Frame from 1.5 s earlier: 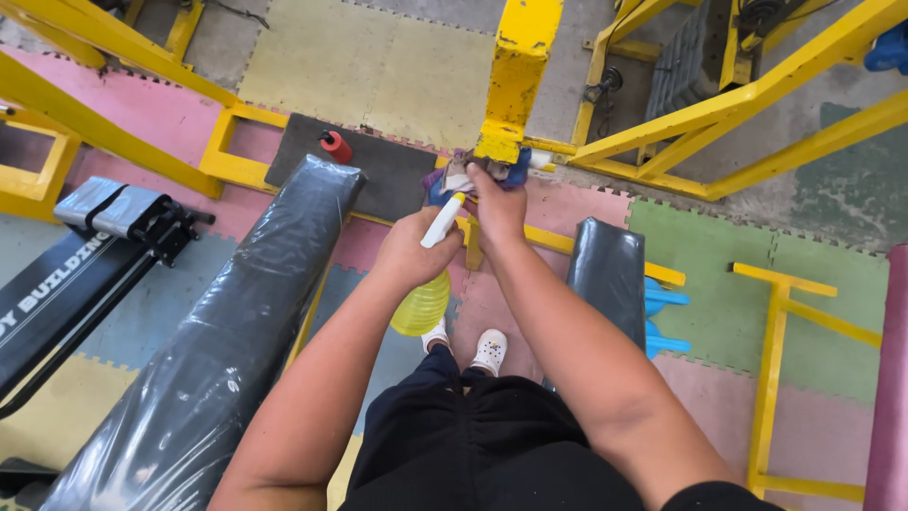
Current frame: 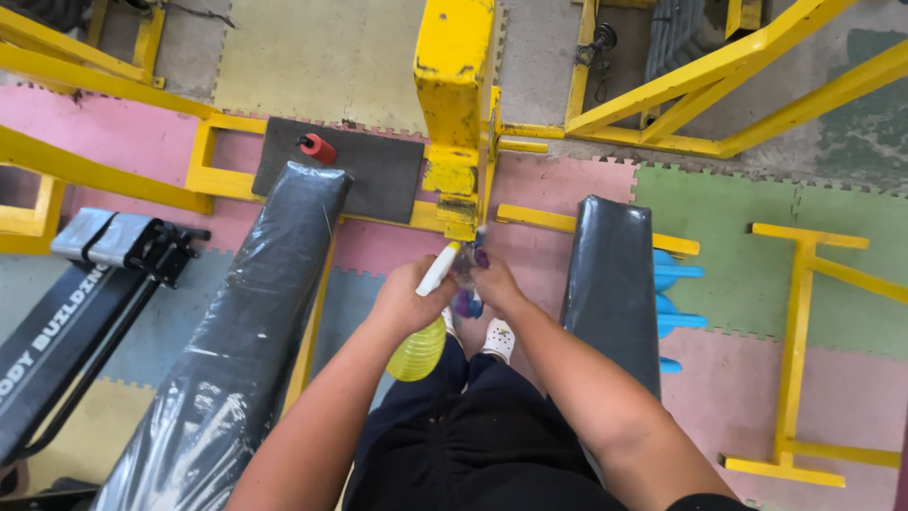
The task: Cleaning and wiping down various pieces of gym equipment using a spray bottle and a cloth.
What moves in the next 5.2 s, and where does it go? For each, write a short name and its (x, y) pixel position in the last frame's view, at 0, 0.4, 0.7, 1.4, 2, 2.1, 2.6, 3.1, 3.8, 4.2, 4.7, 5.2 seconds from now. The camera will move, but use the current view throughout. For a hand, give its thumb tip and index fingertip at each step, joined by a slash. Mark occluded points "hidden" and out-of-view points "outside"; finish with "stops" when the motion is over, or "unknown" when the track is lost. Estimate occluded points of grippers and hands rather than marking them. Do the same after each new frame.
yellow spray bottle with white nozzle: (423, 326) (412, 346) (389, 328) (347, 286) (353, 290) (348, 289) (364, 296) (389, 291) (429, 291) (438, 288) (422, 284) (411, 285)
purple, blue and white cloth: (471, 281) (493, 206) (439, 228) (518, 229) (463, 229) (492, 241) (460, 247) (469, 254) (484, 230) (469, 204) (479, 217) (475, 206)
left hand: (452, 282)/(448, 272) (441, 299)/(436, 297) (424, 288)/(423, 278) (394, 261)/(397, 253) (402, 267)/(403, 260) (397, 268)/(403, 258) (405, 280)/(406, 275) (416, 275)/(420, 271) (457, 270)/(452, 267) (453, 272)/(458, 261) (433, 269)/(442, 261) (430, 272)/(440, 263)
right hand: (470, 265)/(466, 250) (489, 245)/(494, 219) (440, 246)/(440, 223) (501, 232)/(514, 224) (469, 222)/(473, 211) (490, 249)/(503, 232) (447, 238)/(453, 234) (445, 239)/(446, 237) (479, 247)/(474, 247) (462, 230)/(454, 233) (468, 225)/(456, 233) (461, 223)/(455, 225)

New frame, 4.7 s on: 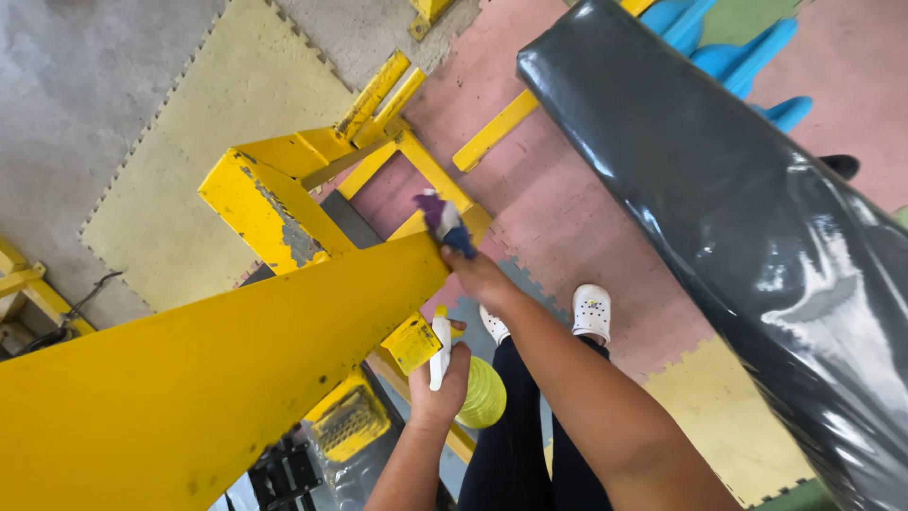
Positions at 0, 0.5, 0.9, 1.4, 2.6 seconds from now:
yellow spray bottle with white nozzle: (467, 379) (455, 428) (464, 444) outside outside
purple, blue and white cloth: (445, 223) (425, 236) (418, 288) outside outside
left hand: (460, 347)/(459, 331) (457, 389)/(456, 368) (473, 407)/(474, 381) outside/(715, 500) outside
right hand: (445, 248)/(445, 258) (431, 275)/(431, 272) (456, 326)/(445, 319) outside outside

